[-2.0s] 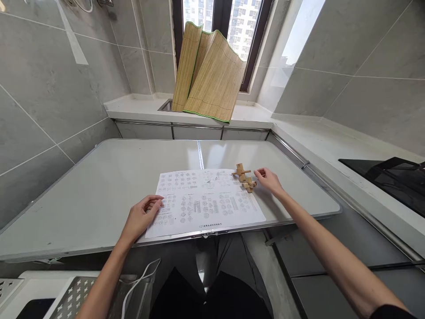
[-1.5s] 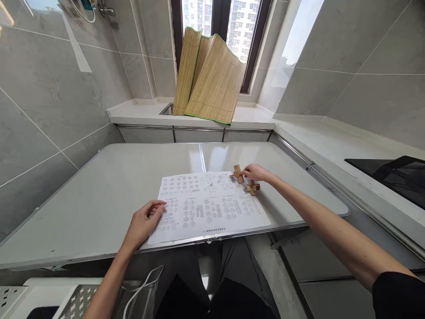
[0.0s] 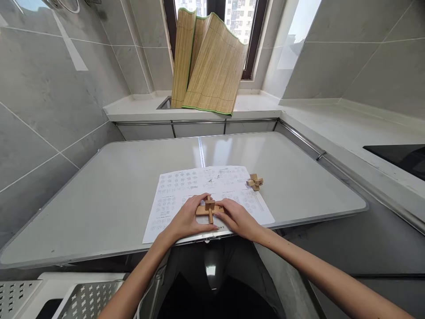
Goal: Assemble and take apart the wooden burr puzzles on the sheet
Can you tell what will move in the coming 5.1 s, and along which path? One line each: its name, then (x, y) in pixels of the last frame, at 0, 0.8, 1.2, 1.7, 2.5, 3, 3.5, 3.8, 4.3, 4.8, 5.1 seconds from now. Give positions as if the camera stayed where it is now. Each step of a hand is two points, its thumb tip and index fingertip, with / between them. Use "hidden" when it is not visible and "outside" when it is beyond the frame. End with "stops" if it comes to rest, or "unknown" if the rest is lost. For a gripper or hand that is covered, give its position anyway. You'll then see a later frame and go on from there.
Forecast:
flat wooden slat with closed slot: (211, 214) (209, 210) (206, 210) (205, 207) (205, 203) (199, 204) (194, 208) (194, 209) (212, 204) (226, 212) (215, 220)
flat notched wooden slat: (210, 206) (210, 201) (206, 200) (205, 200) (197, 198) (194, 199) (192, 200) (193, 194) (211, 188) (227, 194) (218, 173)
flat notched wooden slat: (208, 210) (212, 208) (212, 208) (212, 207) hidden hidden hidden hidden hidden hidden (227, 204)
left hand: (217, 230)/(212, 195) (205, 202)/(209, 200) (205, 202)/(204, 204) (203, 202)/(204, 203) (197, 197)/(197, 198) (194, 194)/(194, 198) (193, 196)/(191, 199) (193, 187)/(191, 192) (215, 181)/(209, 186) (231, 188)/(224, 192) (221, 166)/(215, 172)
right hand: (216, 213)/(213, 209) (215, 208)/(214, 202) (213, 210)/(214, 200) (201, 222)/(206, 192) (218, 208)/(214, 198) (204, 205)/(203, 206) (204, 206)/(204, 213) (206, 208)/(202, 214) (221, 206)/(214, 210) (231, 215)/(223, 217) (231, 220)/(222, 220)

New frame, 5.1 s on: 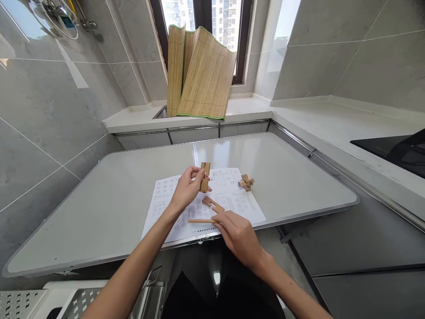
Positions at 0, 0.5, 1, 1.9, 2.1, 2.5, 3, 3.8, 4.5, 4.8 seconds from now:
flat wooden slat with closed slot: (202, 221) (225, 196) (217, 198) (217, 202) (213, 198) (184, 188) (159, 180) (154, 183) stops
flat notched wooden slat: (205, 176) (210, 209) (211, 216) (213, 216) (211, 212) (187, 199) (164, 188) stops
flat notched wooden slat: (212, 205) (212, 205) (215, 206) (216, 209) (213, 205) (186, 193) (162, 184) (158, 186) stops
left hand: (208, 170)/(204, 176) (210, 206)/(215, 207) (211, 213)/(212, 212) (208, 213)/(213, 203) (205, 211)/(205, 203) (187, 197)/(179, 196) (167, 185)/(156, 188) (176, 211)/(176, 214) (173, 210)/(173, 212) (173, 210)/(173, 213)
right hand: (219, 221)/(211, 221) (233, 201)/(231, 200) (227, 199)/(225, 201) (225, 201)/(221, 198) (225, 201)/(223, 196) (227, 202)/(223, 197) (227, 203)/(223, 198) (228, 204)/(223, 201) (247, 187)/(252, 181) (242, 183)/(242, 184)

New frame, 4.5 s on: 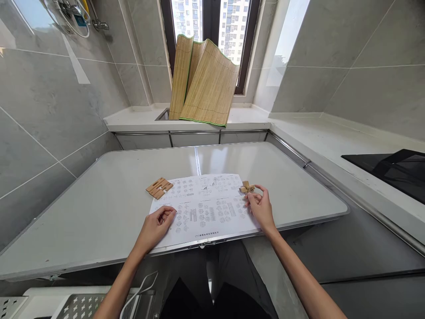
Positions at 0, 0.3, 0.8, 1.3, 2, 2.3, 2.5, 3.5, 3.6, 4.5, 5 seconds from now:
chunky wooden block burr puzzle: (247, 189) (243, 189) (212, 191) (203, 180) (202, 179) (202, 179) (202, 178) (201, 182) (202, 183) (202, 178) (202, 178)
left hand: (176, 212)/(175, 215) (176, 213)/(175, 216) (208, 196)/(210, 192) (207, 186)/(205, 178) (206, 185)/(201, 174) (207, 184)/(201, 175) (207, 184)/(201, 175) (207, 188)/(202, 179) (207, 190)/(203, 181) (200, 180)/(199, 180) (199, 180)/(197, 181)
right hand: (249, 193)/(253, 188) (245, 189)/(244, 190) (218, 192)/(218, 193) (206, 185)/(207, 180) (205, 180)/(204, 178) stops

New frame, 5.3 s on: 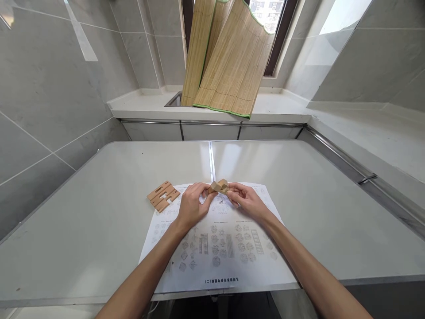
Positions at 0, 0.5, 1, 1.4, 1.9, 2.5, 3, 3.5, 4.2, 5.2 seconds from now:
chunky wooden block burr puzzle: (218, 187) (214, 190) (208, 185) (209, 190) (209, 192) (209, 196) (171, 218) (154, 221) (151, 226) (151, 226)
left hand: (215, 192)/(214, 194) (215, 192)/(212, 193) (202, 186)/(192, 195) (203, 196)/(193, 202) (218, 203)/(212, 180) (221, 206)/(216, 187) (189, 221)/(176, 202) (171, 222)/(152, 208) (144, 186)/(144, 187) (145, 190)/(147, 192)
right hand: (227, 192)/(223, 192) (220, 200)/(216, 199) (225, 186)/(228, 189) (225, 192)/(228, 195) (220, 196)/(218, 197) (221, 195)/(219, 200) (222, 196)/(221, 202) stops

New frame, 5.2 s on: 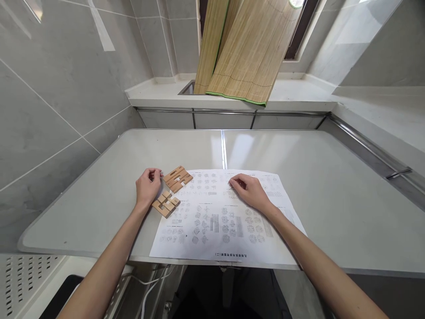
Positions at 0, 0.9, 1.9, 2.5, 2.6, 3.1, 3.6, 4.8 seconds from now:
flat wooden slat with closed slot: (174, 174) (174, 172) (219, 176) (217, 173) (215, 171) (216, 169) (220, 168) (221, 170)
flat notched wooden slat: (181, 183) (185, 180) (230, 191) (227, 199) (227, 199) (232, 175) stops
flat notched wooden slat: (178, 178) (179, 176) (226, 183) (222, 186) stops
left hand: (159, 171)/(161, 173) (181, 186)/(171, 174) (219, 179)/(215, 179) (214, 175)/(215, 181) (212, 173)/(214, 178) (214, 173)/(217, 172) (219, 176)/(221, 169) (217, 177)/(222, 168)
right hand: (232, 182)/(231, 187) (239, 179)/(235, 185) (238, 176)/(236, 180) (226, 206)/(229, 195) (226, 205)/(230, 196) (236, 176)/(235, 185) (235, 174)/(232, 183) (232, 179)/(224, 184)

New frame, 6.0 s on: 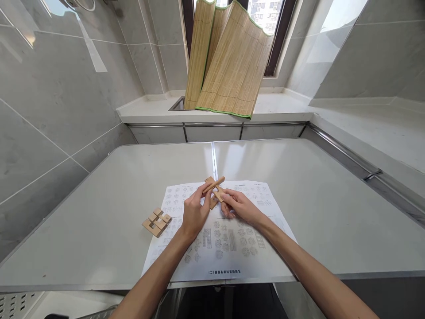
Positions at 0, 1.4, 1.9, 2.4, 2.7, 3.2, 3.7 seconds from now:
flat wooden slat with closed slot: (214, 185) (222, 185) (222, 196) (205, 184) (208, 187) stops
flat notched wooden slat: (214, 187) (224, 187) (227, 197) (213, 186) (216, 193) (210, 200) (208, 201)
flat notched wooden slat: (214, 202) (214, 202) (214, 202) (214, 202) (214, 202) (224, 205) (220, 199)
left hand: (212, 192)/(213, 184) (209, 190)/(208, 180) (218, 194)/(219, 193) (199, 181)/(205, 185) (201, 182)/(207, 187) (203, 182)/(206, 190) (202, 182)/(205, 191)
right hand: (221, 194)/(218, 201) (230, 190)/(231, 199) (232, 195)/(242, 204) (220, 201)/(224, 199) (217, 211)/(214, 191) (219, 208)/(216, 201) (221, 199)/(221, 203)

